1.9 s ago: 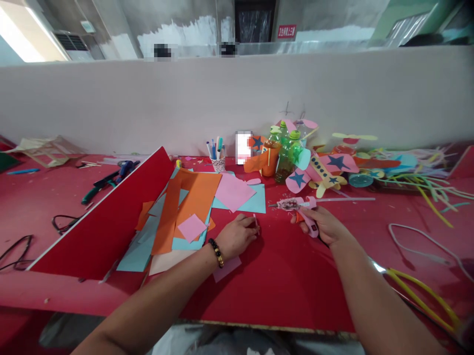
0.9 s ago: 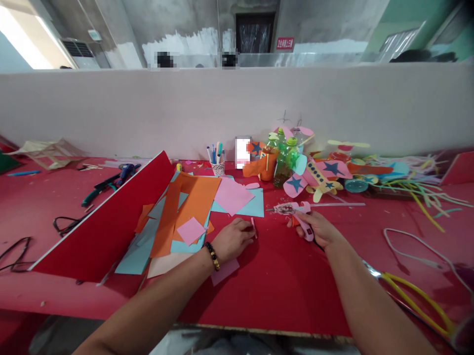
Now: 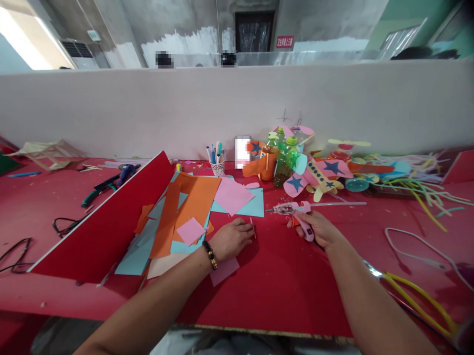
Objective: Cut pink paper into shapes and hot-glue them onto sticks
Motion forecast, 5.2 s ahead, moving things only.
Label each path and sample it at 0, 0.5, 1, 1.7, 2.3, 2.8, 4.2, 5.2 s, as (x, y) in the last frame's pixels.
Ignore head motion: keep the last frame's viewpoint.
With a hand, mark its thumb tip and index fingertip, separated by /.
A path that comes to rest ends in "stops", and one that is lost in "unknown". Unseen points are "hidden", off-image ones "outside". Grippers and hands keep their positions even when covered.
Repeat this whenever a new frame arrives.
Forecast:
pink hot glue gun: (298, 212) (298, 212) (297, 212) (296, 213) (296, 212) (297, 212) (312, 232) (312, 231)
pink paper square: (224, 270) (224, 270) (224, 270) (224, 270) (224, 270) (224, 270) (225, 268) (249, 240)
left hand: (252, 241)/(256, 236) (252, 241)/(258, 234) (254, 243)/(259, 236) (254, 242)/(260, 236) (254, 244)/(259, 237) (240, 221)/(244, 219) (224, 258)/(222, 258) (248, 219)/(249, 228)
right hand: (294, 211)/(291, 221) (295, 212)/(292, 220) (295, 212)/(291, 223) (293, 212)/(290, 222) (293, 212)/(290, 222) (294, 212)/(290, 223) (310, 229)/(321, 233) (255, 229)/(252, 225)

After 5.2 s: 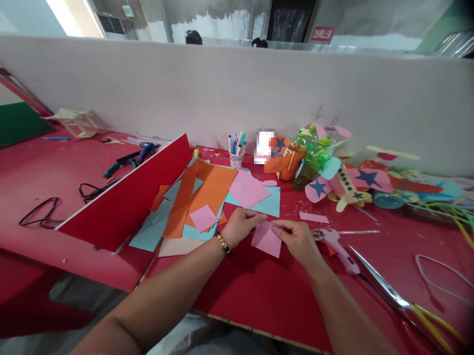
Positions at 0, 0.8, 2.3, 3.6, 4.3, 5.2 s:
pink paper square: (267, 239) (268, 237) (260, 218) stops
left hand: (267, 216)/(266, 226) (268, 219)/(266, 224) (263, 202)/(262, 199) (260, 206)/(258, 202) stops
right hand: (273, 228)/(268, 223) (272, 223)/(269, 217) (265, 203)/(265, 200) (261, 208)/(262, 205) stops

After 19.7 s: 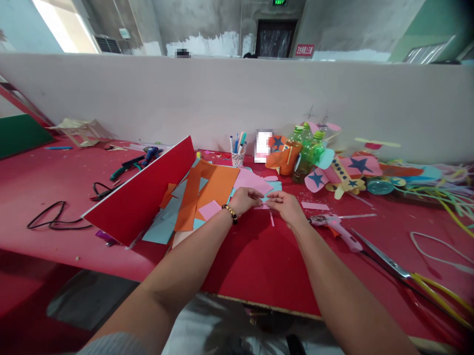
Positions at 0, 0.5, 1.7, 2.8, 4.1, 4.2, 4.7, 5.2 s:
pink hot glue gun: (335, 225) (335, 225) (335, 225) (333, 223) (322, 233) (321, 232) (315, 228) hidden
pink paper square: (264, 205) (264, 206) (282, 238) stops
left hand: (262, 205)/(264, 198) (262, 205)/(265, 199) (275, 238)/(283, 245) (285, 247)/(284, 248) (287, 246)/(285, 244) stops
right hand: (265, 202)/(268, 197) (266, 204)/(267, 197) (288, 230)/(281, 226) (336, 236)/(337, 231) (320, 242)/(322, 235) (318, 241)/(320, 234) (314, 238)/(315, 231) unknown

